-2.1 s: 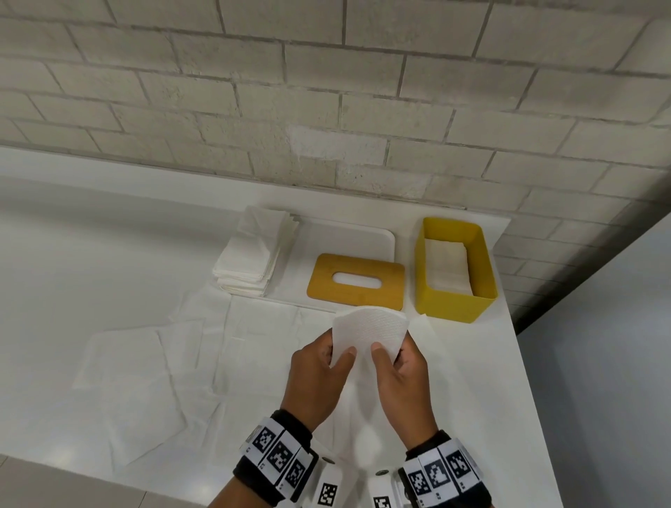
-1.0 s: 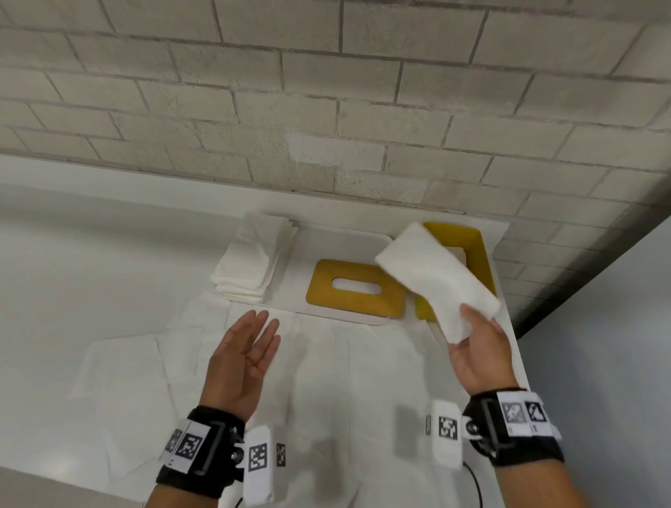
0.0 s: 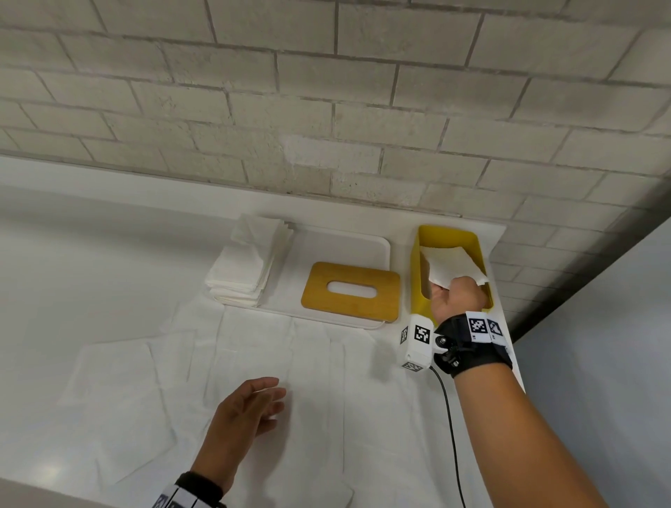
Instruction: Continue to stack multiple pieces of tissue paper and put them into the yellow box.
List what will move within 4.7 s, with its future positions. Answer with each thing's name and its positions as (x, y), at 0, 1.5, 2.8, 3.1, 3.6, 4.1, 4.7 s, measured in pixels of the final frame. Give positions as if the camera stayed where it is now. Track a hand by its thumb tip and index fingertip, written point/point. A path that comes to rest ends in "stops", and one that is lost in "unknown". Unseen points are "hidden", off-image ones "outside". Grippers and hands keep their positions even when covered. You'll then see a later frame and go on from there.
stack of white tissues: (452, 266) (442, 275) stops
white tissue bundle: hidden (378, 399) (321, 411) (390, 385) (340, 370) (302, 392) (296, 389)
left hand: (266, 395)/(276, 387) (273, 396)/(280, 388) (256, 417)/(263, 403) (280, 395)/(290, 385) (318, 358)/(337, 355) (289, 370)/(304, 357) (270, 356)/(294, 354)
right hand: (459, 288)/(459, 287) (462, 340)/(467, 322) (345, 362)/(363, 376) (408, 362)/(415, 379) (361, 353)/(344, 341) (396, 385)/(422, 362) (388, 345)/(385, 347)

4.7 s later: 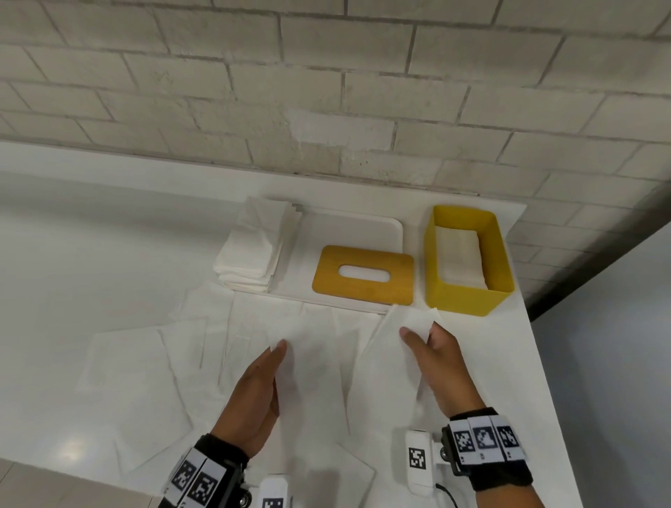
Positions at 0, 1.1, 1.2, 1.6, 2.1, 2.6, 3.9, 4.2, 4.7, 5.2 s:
white tissue bundle: (311, 377) (329, 360) (326, 359) (322, 357) (365, 376) (366, 378) (182, 391) (172, 386) (198, 368) (209, 378)
white tissue sheet: (388, 372) (386, 351) (400, 345) (388, 349) (370, 375) hidden hidden hidden hidden hidden
white tissue sheet: hidden hidden hidden hidden hidden hidden (317, 394) (324, 389) (250, 338) (218, 375)
left hand: (284, 344)/(308, 341) (314, 332)/(318, 322) (307, 325)/(316, 317) (320, 318)/(334, 311) (322, 326)/(352, 324) (337, 328)/(361, 341) (135, 374)/(171, 360) (125, 362)/(165, 349) (166, 341)/(199, 329) (176, 346)/(217, 336)
right hand: (404, 331)/(401, 332) (406, 316)/(408, 310) (413, 315)/(428, 298) (390, 334)/(411, 288) (371, 339)/(394, 289) (366, 339)/(392, 285) (320, 362)/(352, 330) (341, 332)/(334, 330) (291, 323)/(282, 273) (243, 348)/(262, 306)

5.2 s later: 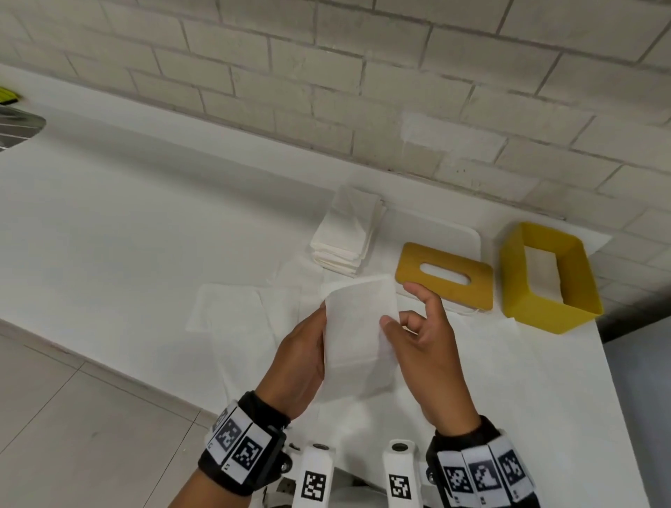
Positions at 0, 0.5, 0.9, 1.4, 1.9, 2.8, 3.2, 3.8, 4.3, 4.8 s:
white tissue bundle: (360, 333) (333, 345) (255, 327) (272, 332) (296, 310) (375, 329) (376, 300) (392, 335) (391, 336) (375, 329)
white tissue sheet: hidden hidden (355, 362) (355, 359) (401, 304) (375, 329) hidden hidden hidden hidden
left hand: (329, 301)/(358, 300) (306, 314)/(321, 311) (230, 311)/(247, 304) (245, 316)/(264, 310) (272, 294)/(292, 289) (358, 303)/(378, 302) (350, 285)/(368, 276) (359, 339)/(362, 318) (361, 334)/(367, 317) (356, 330)/(345, 283)
right hand: (383, 314)/(404, 281) (375, 334)/(385, 306) (384, 349)/(396, 335) (383, 334)/(386, 333) (428, 304)/(435, 314) (409, 301)/(410, 310) (389, 337)/(395, 305) (426, 347)/(424, 331) (421, 346)/(417, 331) (403, 323)/(394, 314)

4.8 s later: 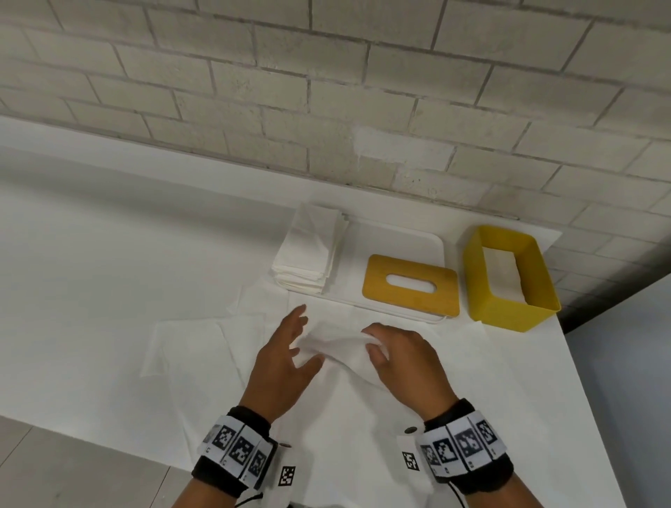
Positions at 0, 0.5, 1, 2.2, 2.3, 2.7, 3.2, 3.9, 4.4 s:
white tissue bundle: (341, 353) (378, 314) (381, 333) (492, 299) (519, 276) (530, 268) (509, 262) (516, 261) (513, 266)
left hand: (322, 356)/(307, 307) (353, 322)/(365, 308) (358, 338)/(365, 324) (240, 336)/(248, 322) (239, 350)/(248, 337) (250, 396)/(255, 381) (255, 415)/(256, 397) stops
right hand: (368, 343)/(359, 334) (395, 324)/(389, 308) (390, 341)/(385, 329) (521, 331)/(523, 317) (540, 321)/(539, 308) (530, 295)/(525, 285) (512, 281)/(501, 276) (517, 278)/(516, 265) (526, 280)/(515, 276)

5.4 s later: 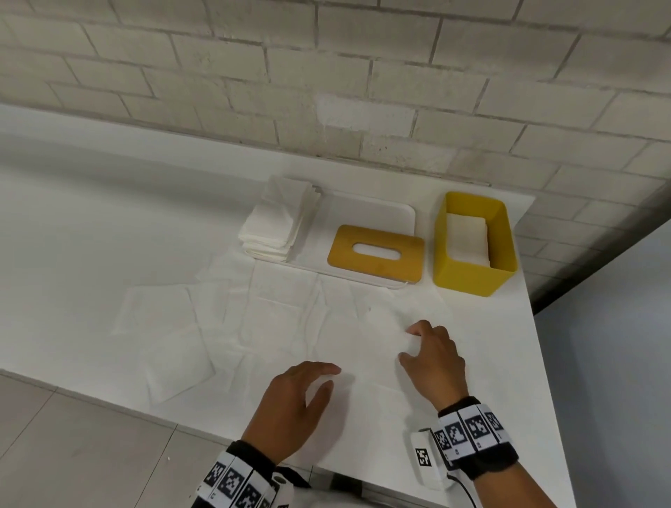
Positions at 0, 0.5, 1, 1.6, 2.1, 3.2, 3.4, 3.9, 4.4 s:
white tissue bundle: (364, 354) (383, 332) (342, 364) (330, 360) (326, 343) (378, 308) (380, 308) (315, 299) (299, 315)
white tissue sheet: hidden hidden (410, 336) (396, 349) (411, 329) (384, 296) (387, 296) hidden hidden
left hand: (330, 383)/(341, 369) (359, 344)/(377, 361) (315, 324)/(332, 320) (302, 325)/(316, 315) (303, 309)/(318, 301) (346, 260)/(380, 256) (372, 272)/(385, 271) (294, 271)/(313, 268) (283, 291)/(300, 287)
right hand: (403, 352)/(409, 333) (404, 311)/(397, 302) (385, 393)/(400, 403) (413, 319)/(418, 307) (439, 286)/(437, 288) (414, 259)/(415, 249) (418, 260)/(421, 243) (424, 322)/(428, 308) (410, 329)/(433, 300)

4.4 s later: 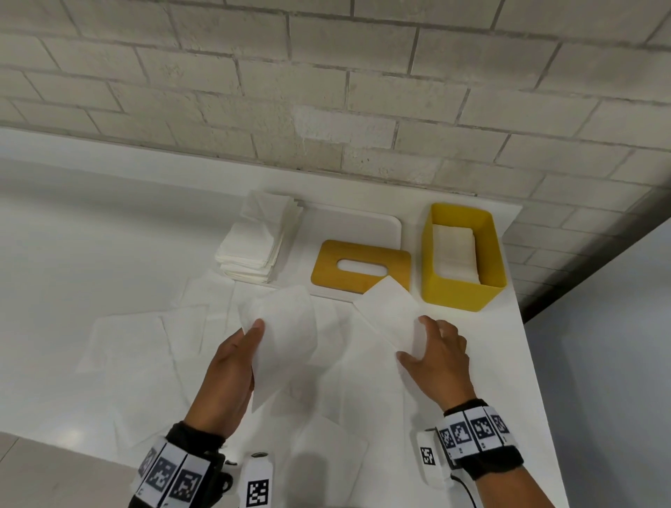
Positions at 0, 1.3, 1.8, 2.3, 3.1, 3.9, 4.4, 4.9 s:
white tissue bundle: (281, 340) (292, 345) (348, 355) (340, 345) (341, 353) (258, 363) (302, 332) (315, 336)
white tissue sheet: (393, 312) (393, 302) (348, 360) (340, 345) hidden hidden hidden hidden
white tissue sheet: (372, 393) (372, 393) hidden hidden hidden (372, 376) (401, 328) (366, 340)
left hand: (259, 323)/(278, 316) (273, 323)/(292, 321) (333, 330)/(348, 331) (329, 317)/(351, 314) (316, 319)/(335, 315) (233, 345)/(254, 340) (281, 313)/(299, 308) (315, 314)/(331, 305)
right hand: (399, 351)/(422, 319) (408, 329)/(414, 337) (378, 365)/(377, 363) (355, 329)/(364, 350) (360, 334)/(379, 361) (380, 356)/(389, 329) (422, 306)/(399, 280) (386, 297)/(400, 323)

